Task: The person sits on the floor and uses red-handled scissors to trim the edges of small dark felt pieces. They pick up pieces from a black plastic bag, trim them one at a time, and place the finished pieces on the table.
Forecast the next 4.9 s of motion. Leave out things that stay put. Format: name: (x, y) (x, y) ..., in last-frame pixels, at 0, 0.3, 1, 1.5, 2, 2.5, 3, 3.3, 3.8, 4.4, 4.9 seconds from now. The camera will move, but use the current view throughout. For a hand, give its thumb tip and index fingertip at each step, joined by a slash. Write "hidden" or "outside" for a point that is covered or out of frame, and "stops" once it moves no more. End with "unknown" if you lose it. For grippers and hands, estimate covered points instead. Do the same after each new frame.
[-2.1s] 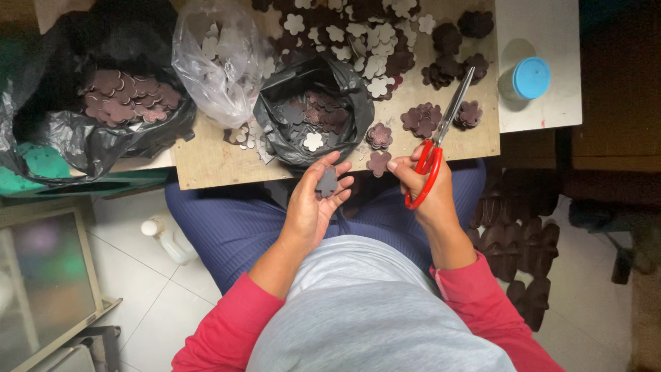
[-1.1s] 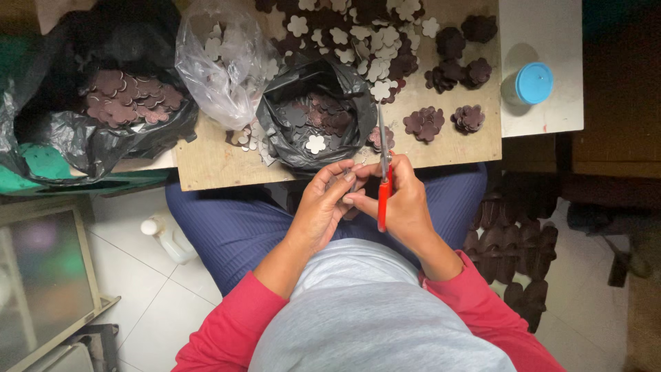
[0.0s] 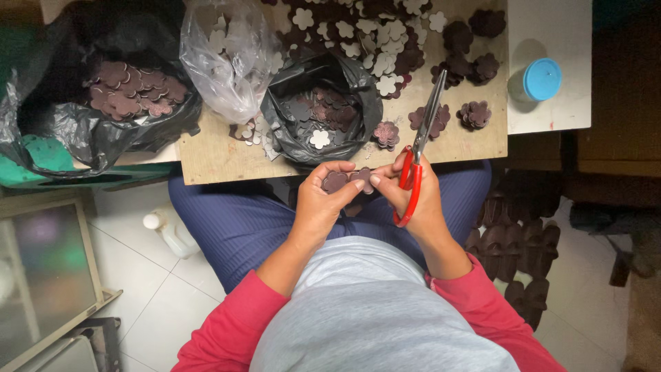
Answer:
red-handled scissors: (417, 153) (426, 152) (382, 197) (377, 195) (377, 196) (379, 199) (380, 200) (388, 183) (406, 169) (377, 201) (377, 201)
small stack of dark felt flowers: (345, 181) (322, 176) (334, 180) (334, 184) (332, 184) (331, 185) (329, 187) (329, 183) (339, 185) (329, 177) (328, 178)
left hand: (359, 183)/(354, 168) (343, 170)/(339, 160) (343, 174)/(345, 164) (346, 179)/(350, 170) (345, 180)/(348, 171) (344, 181)/(348, 174) (341, 184)/(346, 177) (342, 182)/(345, 172) (354, 185)/(351, 177) (343, 174)/(344, 166) (343, 175)/(343, 168)
right hand: (377, 176)/(397, 168) (383, 173)/(402, 164) (370, 217)/(384, 190) (362, 222)/(389, 185) (362, 224)/(390, 190) (363, 227)/(391, 190) (370, 228)/(397, 199) (382, 199)/(384, 201) (370, 191)/(382, 181) (372, 220)/(374, 213) (374, 223)/(379, 216)

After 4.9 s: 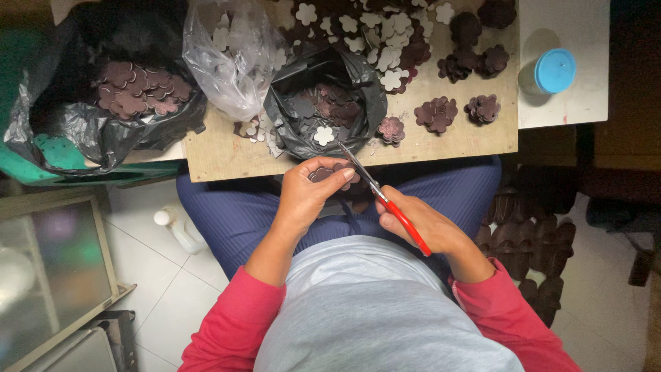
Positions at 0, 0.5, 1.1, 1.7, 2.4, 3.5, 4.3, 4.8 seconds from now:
red-handled scissors: (383, 198) (384, 198) (387, 190) (416, 160) (438, 120) (436, 142) (404, 123) (404, 102)
small stack of dark felt flowers: (334, 175) (333, 174) (331, 173) (352, 182) (330, 174) (328, 177) (331, 179) (340, 176)
left hand: (348, 172)/(349, 165) (347, 172)/(348, 164) (346, 171)/(346, 163) (365, 180)/(367, 177) (326, 171)/(339, 145) (339, 166)/(348, 155) (328, 173)/(334, 152) (336, 171)/(346, 157)
right hand: (379, 220)/(385, 213) (377, 220)/(386, 212) (379, 202)/(385, 209) (374, 189)/(396, 175) (402, 137)/(426, 128) (389, 166)/(411, 157) (381, 140)/(414, 128) (386, 121)/(416, 106)

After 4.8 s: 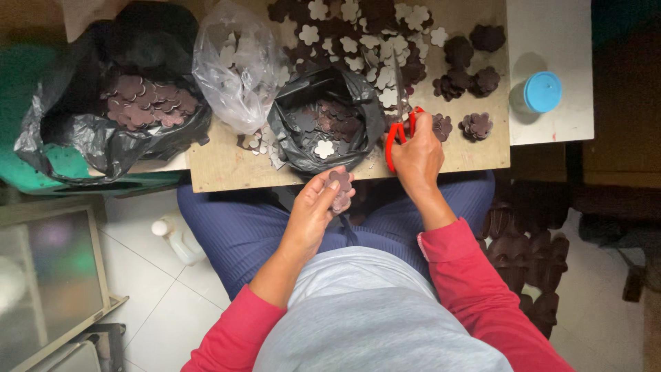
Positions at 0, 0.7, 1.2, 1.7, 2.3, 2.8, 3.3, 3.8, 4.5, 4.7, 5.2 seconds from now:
red-handled scissors: (401, 118) (398, 160) (443, 145) (436, 152) (449, 155) (481, 171) (434, 178) (418, 162) (397, 146) (397, 130) (396, 135)
small stack of dark felt flowers: (339, 188) (354, 194) (355, 190) (355, 190) (356, 191) (400, 166) (398, 163) stops
handful of dark felt flowers: hidden hidden hidden hidden hidden hidden hidden hidden (319, 128) (332, 157) (342, 177)
left hand: (335, 183)/(345, 169) (348, 199)/(355, 169) (332, 176)/(351, 167) (323, 172)/(349, 165) (351, 190)/(352, 166) (403, 166)/(406, 146) (402, 171)/(414, 150) (345, 129)/(335, 99) (326, 121)/(321, 115) (333, 151)/(328, 146) (337, 171)/(347, 151)
right hand: (383, 136)/(413, 121) (362, 183)/(385, 171) (397, 169)/(421, 158) (391, 176)/(413, 164) (413, 173)/(428, 168) (444, 177)/(459, 178) (410, 192)/(426, 192) (400, 170)/(418, 172) (369, 171)/(383, 161) (355, 167)/(375, 146) (363, 163)/(374, 152)

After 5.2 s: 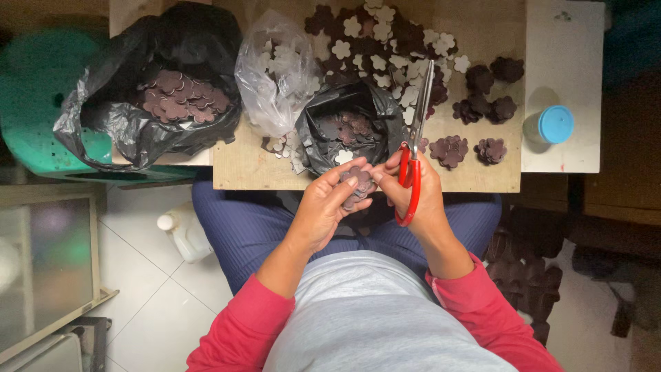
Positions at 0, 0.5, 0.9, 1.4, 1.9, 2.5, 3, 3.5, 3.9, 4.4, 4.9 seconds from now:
red-handled scissors: (413, 150) (423, 153) (437, 156) (425, 161) (425, 177) (455, 172) (421, 181) (447, 174) (424, 184) (458, 177) (463, 170)
handful of dark felt flowers: (356, 186) (351, 189) (356, 186) (356, 199) (353, 204) (352, 191) (362, 196) (360, 196) (362, 197) (347, 195) (361, 192)
maroon felt flower: hidden hidden hidden hidden hidden hidden hidden hidden hidden (410, 187) (425, 178)
left hand: (353, 179)/(364, 161) (345, 179)/(358, 166) (357, 186)/(360, 172) (363, 191)/(364, 189) (350, 181)/(362, 191) (363, 191)/(356, 180) (363, 189)/(367, 184) (364, 191)/(364, 184) (370, 195)/(368, 184) (341, 184)/(351, 171) (363, 192)/(364, 170)
right hand: (379, 174)/(390, 164) (382, 176)/(399, 166) (396, 176)/(413, 168) (385, 187)/(403, 174) (387, 189)/(407, 178) (408, 191)/(427, 180) (380, 201)/(400, 186) (410, 187)/(425, 180) (386, 203)/(406, 191) (416, 192)/(435, 185) (429, 183)/(446, 180)

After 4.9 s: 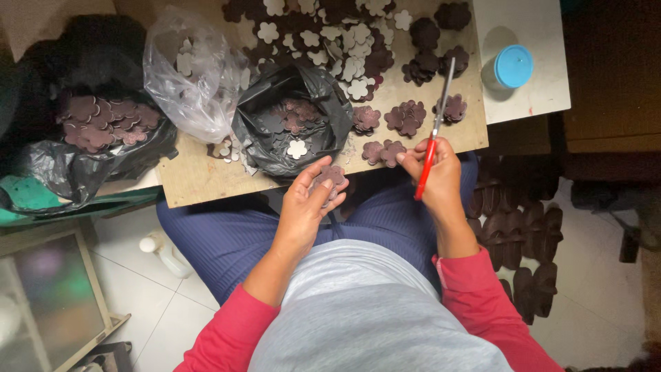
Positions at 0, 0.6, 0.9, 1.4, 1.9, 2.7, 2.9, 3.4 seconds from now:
red-handled scissors: (433, 136) (402, 150) (382, 156) (389, 153) (418, 144) (401, 153) (397, 155) (416, 147)
handful of dark felt flowers: (330, 181) (336, 185) (338, 191) (342, 193) (334, 183) (339, 191) (340, 192) (331, 180)
maroon felt flower: (393, 153) (375, 150) stops
left hand: (330, 181)/(329, 158) (324, 176)/(338, 172) (319, 174)/(340, 175) (334, 180)/(346, 177) (330, 188)/(332, 160) (343, 190)/(344, 180) (341, 191)/(344, 180) (314, 174)/(334, 165)
right hand: (401, 156)/(418, 150) (378, 161)/(392, 149) (353, 185)/(370, 168) (359, 180)/(374, 165) (377, 172)/(395, 160) (363, 188)/(383, 168) (361, 184)/(378, 167) (380, 175)/(396, 161)

